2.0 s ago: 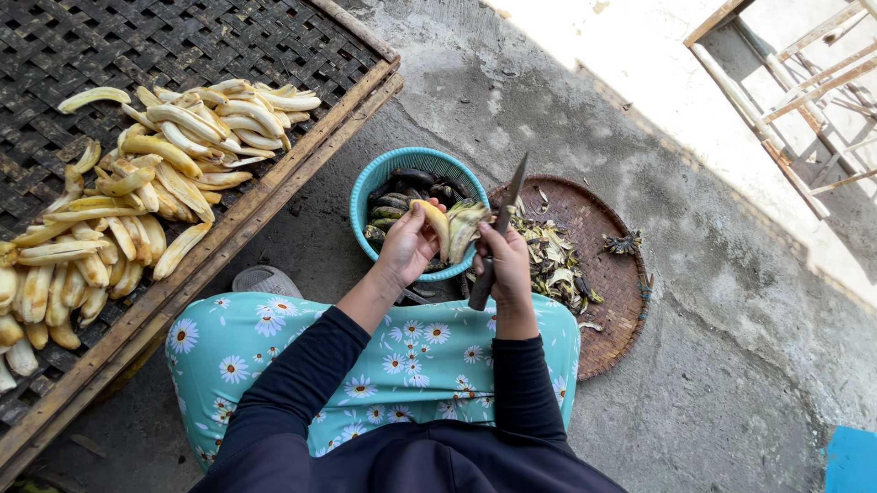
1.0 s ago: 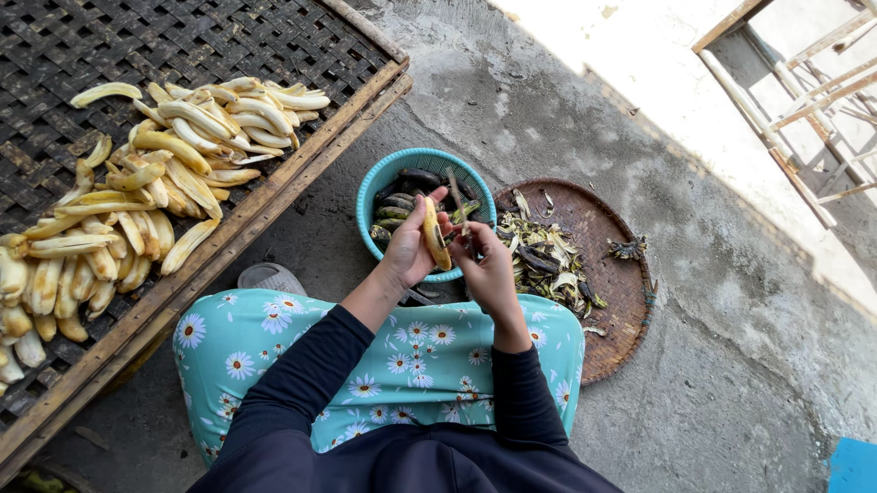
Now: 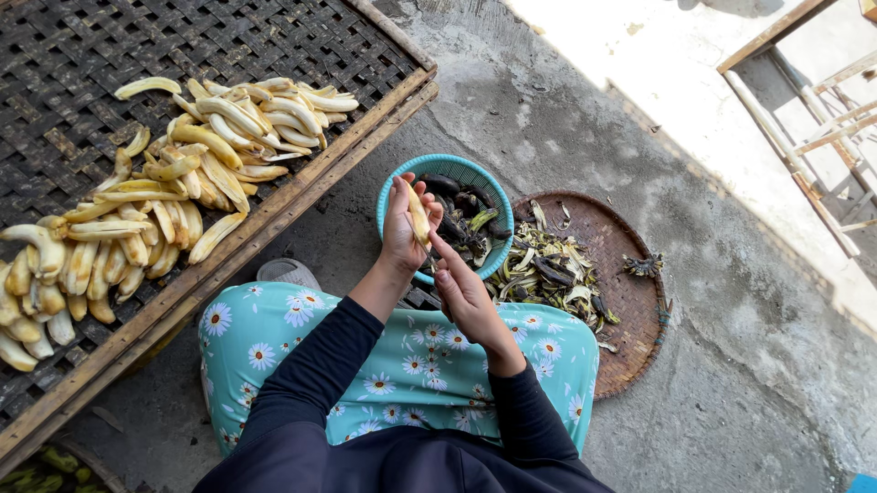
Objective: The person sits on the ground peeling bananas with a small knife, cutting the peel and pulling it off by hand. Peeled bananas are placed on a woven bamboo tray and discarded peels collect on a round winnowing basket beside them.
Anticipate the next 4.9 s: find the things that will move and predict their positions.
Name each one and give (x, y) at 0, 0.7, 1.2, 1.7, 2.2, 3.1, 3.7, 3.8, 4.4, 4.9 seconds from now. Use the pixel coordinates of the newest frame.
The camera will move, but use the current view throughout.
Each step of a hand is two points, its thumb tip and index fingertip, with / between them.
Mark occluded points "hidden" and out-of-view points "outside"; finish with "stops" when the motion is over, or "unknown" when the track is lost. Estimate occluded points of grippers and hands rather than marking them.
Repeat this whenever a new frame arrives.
small knife with dark handle: (434, 260) (430, 264) (432, 263) (446, 252) (457, 248) (570, 220) (570, 225) (569, 227) (547, 226) (516, 229)
pale yellow peeled banana: (417, 215) (418, 222) (418, 224) (434, 235) (443, 236) (209, 147) (154, 177) stops
left hand: (392, 179)/(411, 176) (401, 180)/(414, 176) (398, 177)/(415, 180) (419, 189)/(436, 195) (422, 192)/(440, 200) (205, 138)/(214, 145) (416, 208)/(427, 187) (449, 224)/(465, 209) (443, 250)/(456, 220) (451, 195)/(463, 205)
right hand: (438, 272)/(433, 234) (434, 275)/(431, 234) (438, 272)/(436, 232) (449, 261)/(448, 225) (453, 251)/(453, 215) (562, 228)/(583, 205) (562, 238)/(583, 218) (562, 238)/(584, 217) (539, 241)/(555, 221) (509, 239)/(535, 210)

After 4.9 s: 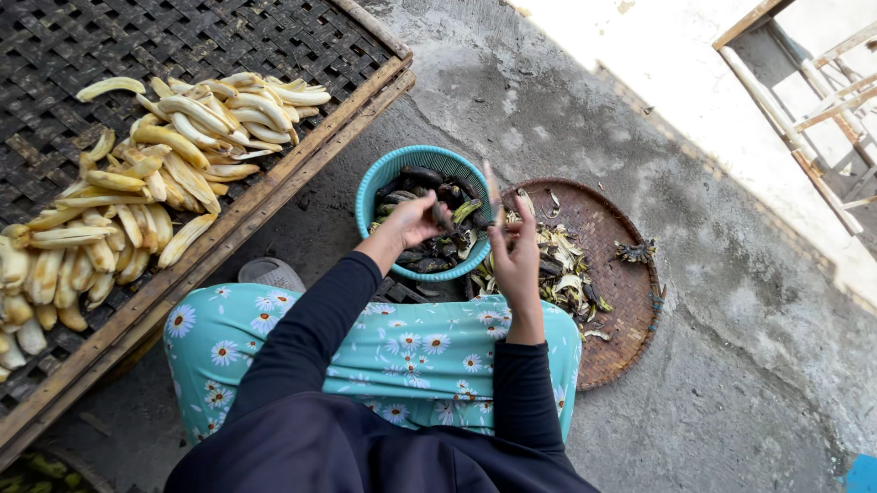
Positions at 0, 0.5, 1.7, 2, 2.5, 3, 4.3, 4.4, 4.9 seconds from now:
small knife with dark handle: (499, 219) (440, 247) (484, 256) (442, 241) (461, 244) (524, 256) (479, 247) (494, 246) (537, 249)
dark-skinned banana: (440, 216) (436, 222) (429, 218) (412, 210) (436, 226) (413, 203) (441, 245) (444, 242) (441, 229)
left hand: (436, 187)/(449, 197) (413, 204)/(431, 211) (436, 229)/(432, 188) (431, 226)/(441, 201) (439, 243)/(449, 223) (390, 195)/(412, 174) (432, 223)/(460, 228) (428, 225)/(460, 226) (425, 211)/(455, 212)
right hand: (492, 230)/(518, 199) (434, 260)/(446, 216) (485, 240)/(491, 215) (447, 266)/(458, 218) (469, 248)/(458, 232) (528, 232)/(539, 226) (473, 259)/(466, 222) (500, 244)/(495, 211) (515, 244)/(547, 202)

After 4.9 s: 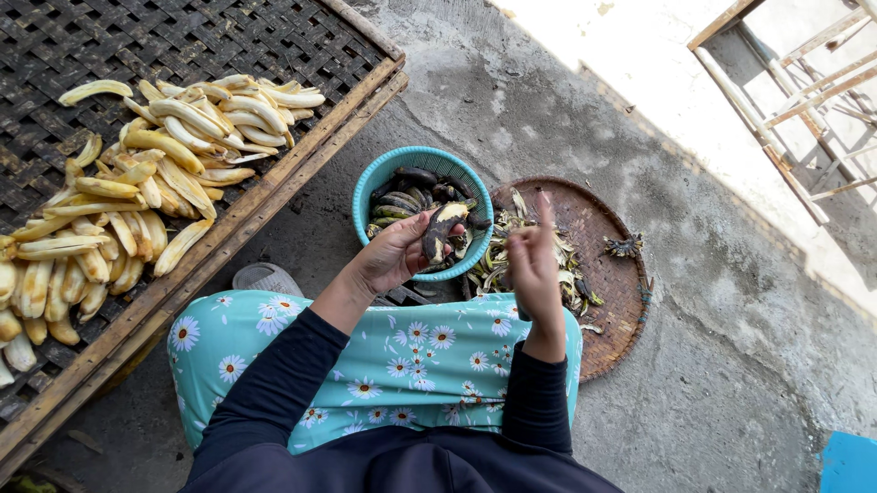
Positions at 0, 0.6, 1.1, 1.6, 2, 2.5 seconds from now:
small knife with dark handle: (534, 246) (452, 241) (585, 238) (522, 233) (486, 231) (481, 231)
dark-skinned banana: (440, 229) (438, 234) (428, 214) (449, 226) (457, 242) (449, 246)
left hand: (424, 211)/(453, 212) (429, 221)/(453, 206) (431, 219)/(436, 193) (442, 233)/(445, 212) (448, 242)/(453, 228) (439, 234)/(450, 226)
right hand: (514, 242)/(543, 200) (463, 262)/(457, 224) (588, 236)/(597, 217) (502, 229)/(519, 204) (461, 241)/(463, 233) (461, 235)/(462, 234)

